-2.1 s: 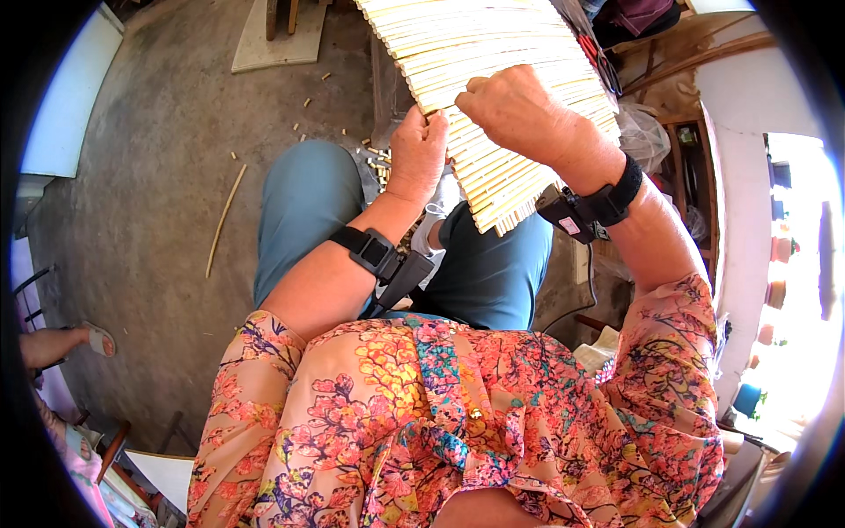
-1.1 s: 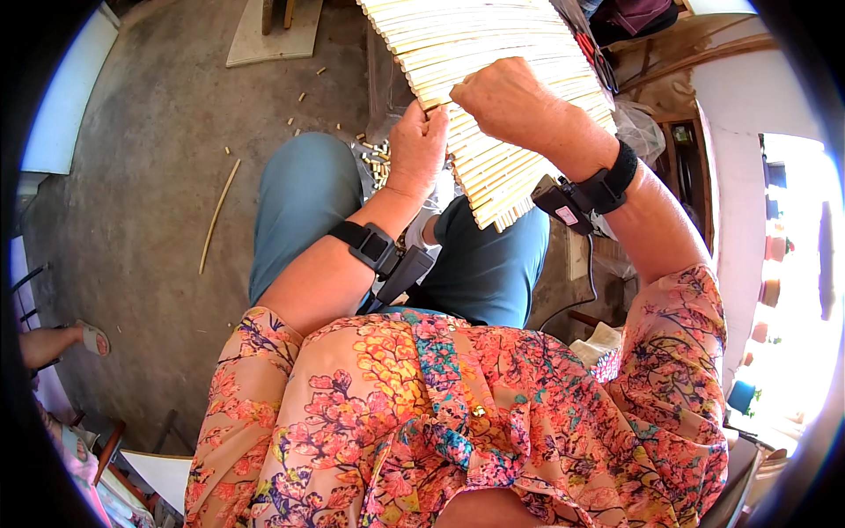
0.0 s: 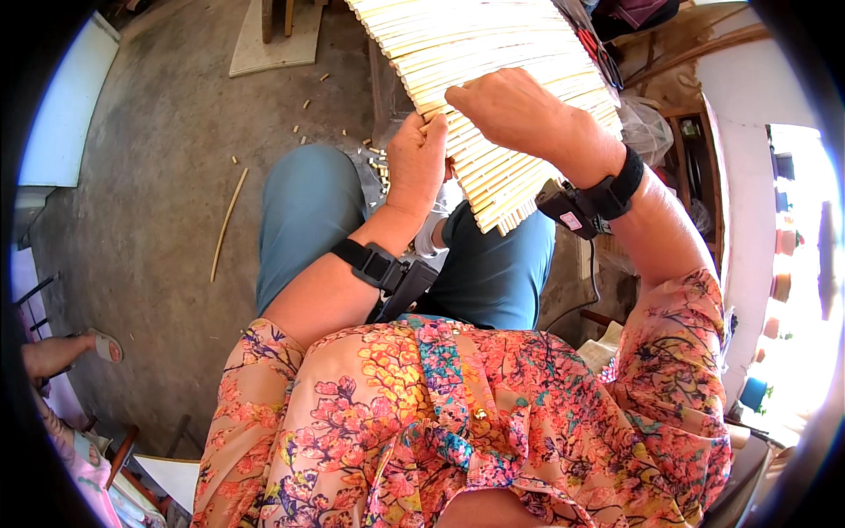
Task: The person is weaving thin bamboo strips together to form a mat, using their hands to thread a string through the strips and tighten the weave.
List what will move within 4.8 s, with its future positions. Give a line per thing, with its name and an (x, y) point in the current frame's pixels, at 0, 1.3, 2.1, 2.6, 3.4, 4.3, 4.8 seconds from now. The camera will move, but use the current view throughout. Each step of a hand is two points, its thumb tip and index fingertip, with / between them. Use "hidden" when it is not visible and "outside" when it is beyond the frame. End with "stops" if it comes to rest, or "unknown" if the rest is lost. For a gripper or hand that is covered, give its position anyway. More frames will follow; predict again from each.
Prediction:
bamboo strip mat: (488, 82) (476, 58) (484, 77) (481, 117) (483, 114) (559, 97) (558, 100)
left hand: (442, 116)/(450, 127) (396, 26)/(397, 23) (502, 214)/(534, 194) (401, 199)/(432, 138) (399, 157)/(440, 130) (486, 140)/(508, 100) (474, 145)/(500, 106)
right hand: (473, 107)/(471, 104) (537, 162)/(557, 139) (560, 134)/(504, 108) (517, 169)/(480, 154) (478, 217)/(482, 207) (494, 131)/(499, 112) (485, 139)/(495, 118)

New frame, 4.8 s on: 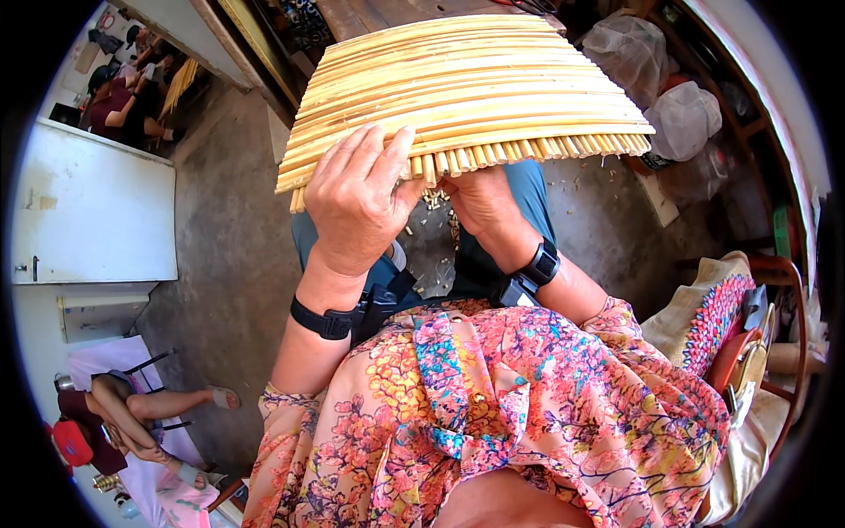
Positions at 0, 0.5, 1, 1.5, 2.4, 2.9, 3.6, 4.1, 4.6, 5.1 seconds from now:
thin white string: hidden (435, 189) (431, 190) (432, 189) (432, 189) (435, 196) (445, 201) (452, 203) stops
left hand: (415, 169)/(408, 130) (420, 163)/(404, 127) (415, 154)/(400, 123) (408, 166)/(398, 125) (407, 164)/(396, 129) (413, 168)/(395, 134) (422, 172)/(391, 140) unknown
right hand: (433, 156)/(438, 132) (437, 158)/(434, 135) (429, 155)/(429, 142) (425, 159)/(427, 145) (432, 165)/(433, 142) (435, 166)/(433, 150) (439, 177)/(442, 156) (445, 176)/(448, 153) stops

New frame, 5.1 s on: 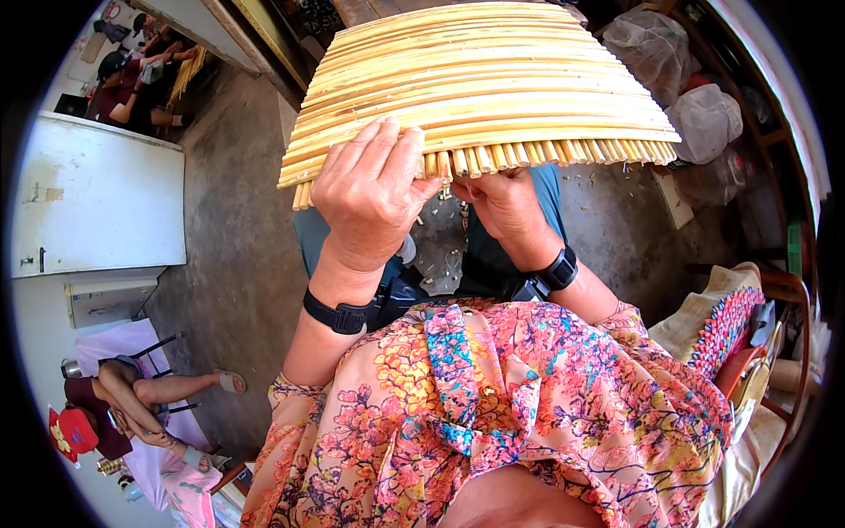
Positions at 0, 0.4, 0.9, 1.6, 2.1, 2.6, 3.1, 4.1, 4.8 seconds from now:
right hand: (462, 171)/(465, 148) (464, 156)/(469, 140) (465, 166)/(468, 141) (465, 167)/(465, 156) (465, 169)/(460, 181) (468, 170)/(468, 184) (469, 168)/(460, 175) (465, 171)/(462, 177) (473, 156)/(464, 158)

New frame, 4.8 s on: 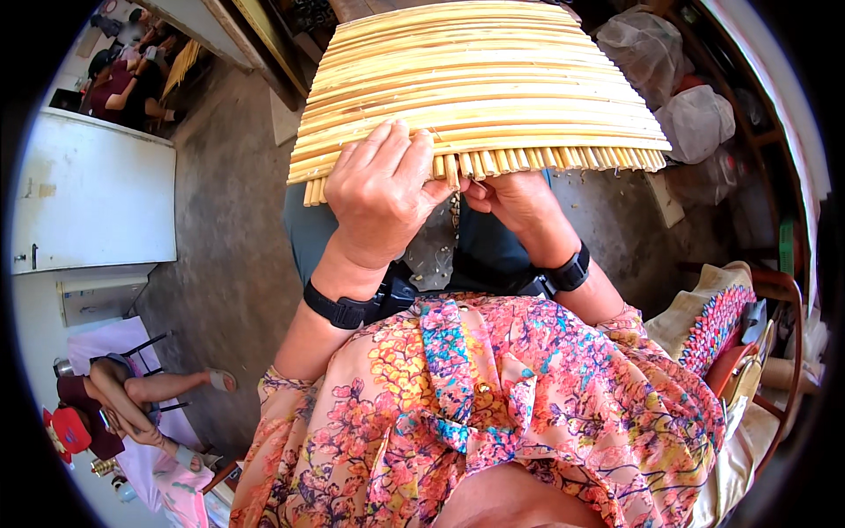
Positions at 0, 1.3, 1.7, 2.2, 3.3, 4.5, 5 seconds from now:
bamboo strip mat: (466, 86) (434, 85) (430, 89) (430, 96) (442, 100) stops
thin white string: hidden (419, 144) (416, 145) (416, 146) (415, 128) (443, 135) (412, 137)
left hand: (435, 170)/(425, 135) (427, 170)/(412, 140) (419, 178)/(413, 155) (416, 177)/(412, 155) (432, 178)/(423, 159) (448, 187)/(428, 150) (446, 187)/(429, 153)
right hand: (467, 154)/(458, 156) (430, 144)/(429, 132) (422, 147)/(426, 139) (421, 146)/(424, 138) (407, 81)/(406, 85) (436, 74)/(436, 77) (397, 110)/(398, 108)

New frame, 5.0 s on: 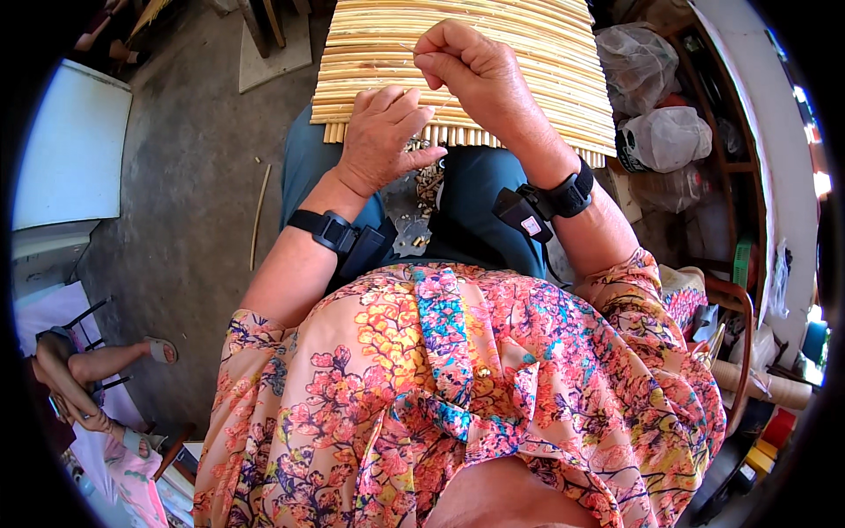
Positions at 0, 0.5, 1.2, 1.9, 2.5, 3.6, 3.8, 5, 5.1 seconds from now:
bamboo strip mat: (459, 63) (453, 58) (458, 55) (456, 51) (448, 58) stops
thin white string: (428, 90) (419, 80) (438, 93) (460, 96) (455, 91) (452, 109) (452, 110) (445, 107) (445, 107)
left hand: (438, 151)/(428, 112) (439, 154)/(431, 113) (435, 145)/(428, 110) (406, 141)/(415, 169) (400, 96)/(411, 106) (406, 102)/(400, 89) stops
right hand: (419, 58)/(420, 56) (413, 44)/(414, 44) (412, 32)/(415, 32) (459, 72)/(465, 70) (460, 58)/(461, 59) (467, 100)/(474, 103) (466, 102)/(473, 104) (457, 97)/(464, 99) (456, 97)/(464, 99)

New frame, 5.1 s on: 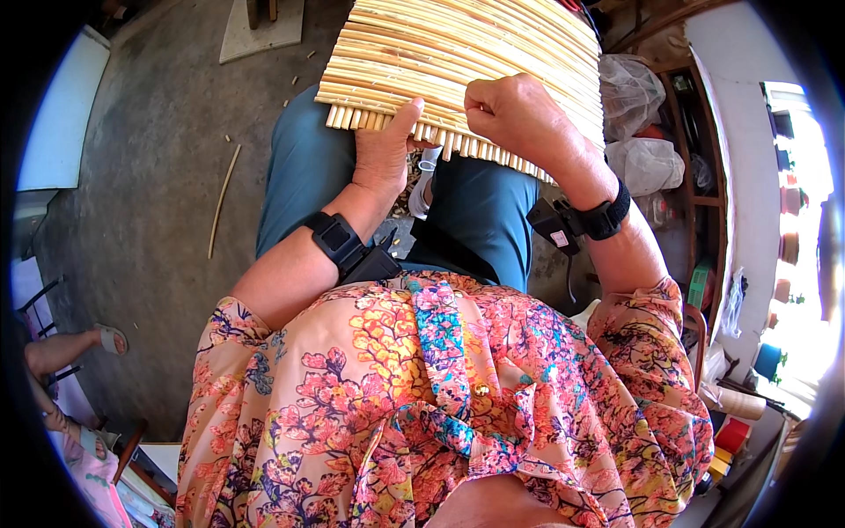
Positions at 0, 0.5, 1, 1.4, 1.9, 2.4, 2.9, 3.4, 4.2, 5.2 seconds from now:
bamboo strip mat: (466, 67) (467, 68) (465, 66) (472, 64) outside (520, 21) (538, 79) (531, 73) (544, 90) (540, 103)
left hand: (421, 102)/(410, 86) (421, 102)/(409, 84) (421, 103)/(408, 85) (424, 102)/(408, 82) outside (518, 94)/(529, 80) (454, 138)/(484, 107) (462, 144)/(493, 139) (461, 146)/(505, 148) (460, 160)/(492, 163)
right hand: (476, 107)/(482, 110) (472, 103)/(478, 108) (470, 102)/(478, 106) (472, 103)/(481, 106) (500, 30)/(499, 35) (459, 92)/(480, 58) (456, 147)/(472, 124) (454, 155)/(444, 154) (464, 154)/(455, 166) (447, 174)/(456, 163)

